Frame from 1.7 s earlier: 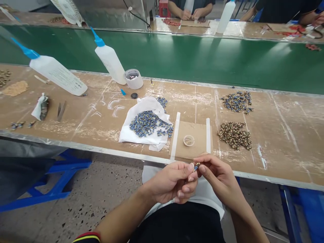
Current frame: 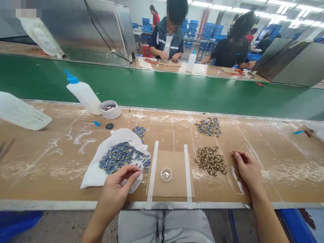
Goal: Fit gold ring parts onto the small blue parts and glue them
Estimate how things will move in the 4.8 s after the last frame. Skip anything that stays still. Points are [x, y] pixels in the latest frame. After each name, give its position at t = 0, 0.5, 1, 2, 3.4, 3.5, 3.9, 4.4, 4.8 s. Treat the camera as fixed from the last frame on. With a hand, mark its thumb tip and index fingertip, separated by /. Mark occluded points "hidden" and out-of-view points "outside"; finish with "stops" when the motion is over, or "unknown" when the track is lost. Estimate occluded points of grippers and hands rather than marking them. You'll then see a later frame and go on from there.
blue part with gold ring: [233, 153] [225, 138] [218, 125] [217, 130] [219, 133] [218, 133] [219, 132] [220, 128] hidden
small blue part: [141, 171] [141, 169] [137, 163] [138, 163] [138, 163] [138, 163] [139, 162] [138, 162] [138, 165]
left hand: [140, 172]/[139, 173] [140, 172]/[142, 170] [138, 165]/[135, 163] [137, 167]/[135, 163] [138, 167]/[135, 163] [138, 167]/[135, 163] [139, 166]/[136, 163] [137, 166]/[135, 162] [137, 168]/[136, 167]

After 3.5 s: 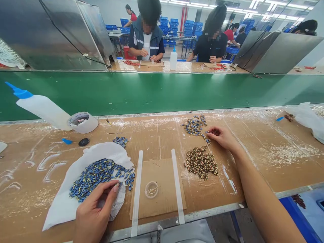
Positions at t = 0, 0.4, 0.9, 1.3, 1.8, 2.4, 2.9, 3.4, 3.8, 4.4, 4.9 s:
small blue part: [119, 184] [120, 183] [119, 183] [117, 187] [122, 211] [142, 218] [150, 222] [150, 219] [152, 214] stops
thin wooden glue stick: [153, 190] [153, 190] [153, 190] [153, 190] [153, 190] [153, 190] [153, 194] [158, 194] [158, 209] stops
left hand: [118, 189]/[117, 184] [119, 189]/[118, 184] [118, 189]/[116, 182] [115, 193]/[116, 190] [123, 209]/[119, 211] [141, 219]/[143, 219] [148, 221]/[150, 225] [150, 219]/[151, 222] [152, 219]/[154, 219] stops
right hand: [208, 134]/[208, 133] [208, 134]/[207, 133] [209, 129]/[208, 128] [214, 130]/[214, 129] [222, 150]/[220, 149] [161, 199]/[160, 196] [156, 191]/[151, 197] [163, 192]/[162, 194] [165, 205]/[163, 206] [164, 208]/[161, 208] [163, 210]/[159, 209]

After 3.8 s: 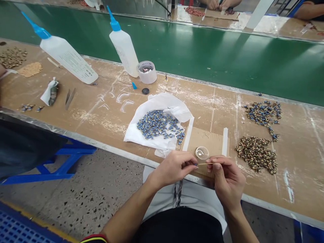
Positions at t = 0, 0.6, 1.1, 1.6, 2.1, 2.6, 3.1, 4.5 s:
small blue part: [196, 165] [196, 165] [197, 166] [195, 166] [196, 164] [196, 165] [196, 169] [192, 170]
gold ring part: hidden hidden hidden hidden [268, 169] [267, 174] [201, 168] [195, 169]
thin wooden glue stick: [204, 164] [203, 164] [203, 165] [201, 152] stops
left hand: [197, 168]/[197, 168] [196, 168]/[197, 169] [196, 168]/[196, 169] [194, 167]/[195, 168] [194, 164]/[194, 166] [194, 166]/[198, 167] [195, 169]/[197, 170] [191, 168]/[189, 175]
right hand: [215, 164]/[212, 164] [211, 166]/[209, 164] [210, 167]/[208, 164] [209, 157]/[206, 153] [267, 170]/[264, 170] [267, 177]/[271, 177] [202, 173]/[202, 170] [195, 173]/[195, 177]

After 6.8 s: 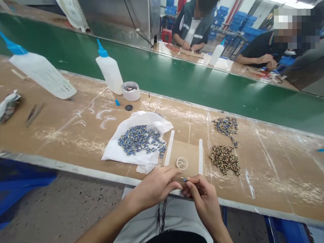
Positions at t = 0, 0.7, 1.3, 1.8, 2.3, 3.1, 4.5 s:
small blue part: [185, 180] [242, 138] hidden hidden hidden hidden hidden
gold ring part: [187, 179] [243, 137] hidden hidden hidden hidden hidden
small blue part: hidden hidden hidden [160, 149] [166, 167] [179, 187] [181, 179]
thin wooden glue stick: [183, 163] [183, 163] [183, 163] [183, 163] [183, 163] [182, 164] [188, 175]
left hand: [177, 182]/[180, 179] [156, 156]/[159, 155] [160, 155]/[162, 157] [157, 150]/[159, 154] [160, 168]/[168, 167] [178, 187]/[179, 190] [180, 182]/[181, 185]
right hand: [191, 183]/[188, 185] [242, 139]/[244, 137] [247, 150]/[251, 148] [248, 151]/[253, 148] [238, 164]/[238, 158] [187, 167]/[184, 168] [195, 175]/[192, 173]

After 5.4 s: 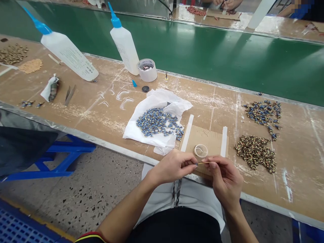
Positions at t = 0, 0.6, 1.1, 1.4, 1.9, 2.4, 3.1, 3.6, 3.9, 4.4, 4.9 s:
gold ring part: hidden hidden hidden [275, 170] [269, 168] [253, 168] [226, 160] [220, 158] stops
thin wooden glue stick: [204, 163] [209, 155] [202, 150] stops
right hand: [211, 165]/[209, 162] [219, 157]/[217, 156] [252, 163]/[250, 158] [279, 174]/[279, 172] [276, 174]/[276, 170] [255, 175]/[258, 171] [227, 163]/[227, 161] [224, 161]/[221, 159] [222, 160]/[221, 152] [229, 162]/[225, 153] [227, 164]/[226, 162]

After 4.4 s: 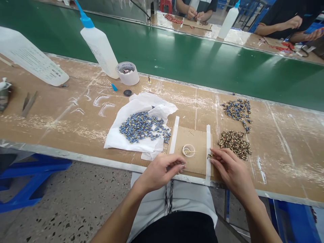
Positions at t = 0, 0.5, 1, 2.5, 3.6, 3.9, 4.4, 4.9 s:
small blue part: [184, 165] [185, 165] [184, 165] [184, 166] [186, 170] [186, 171] [185, 172] [183, 173]
gold ring part: [209, 156] [209, 157] [207, 159] [191, 166] [189, 168] [188, 170] [187, 171] [185, 172]
left hand: [183, 167]/[185, 167] [182, 167]/[185, 168] [182, 167]/[185, 168] [182, 167]/[186, 169] [186, 171]/[183, 174] [185, 171]/[182, 175] [183, 172]/[180, 176] [180, 174]/[179, 179]
right hand: [215, 159]/[211, 151] [214, 161]/[213, 159] [213, 162]/[209, 159] [194, 170]/[193, 167] [191, 174]/[190, 174] [190, 175]/[191, 178] [189, 176]/[190, 182] [187, 177]/[189, 184]

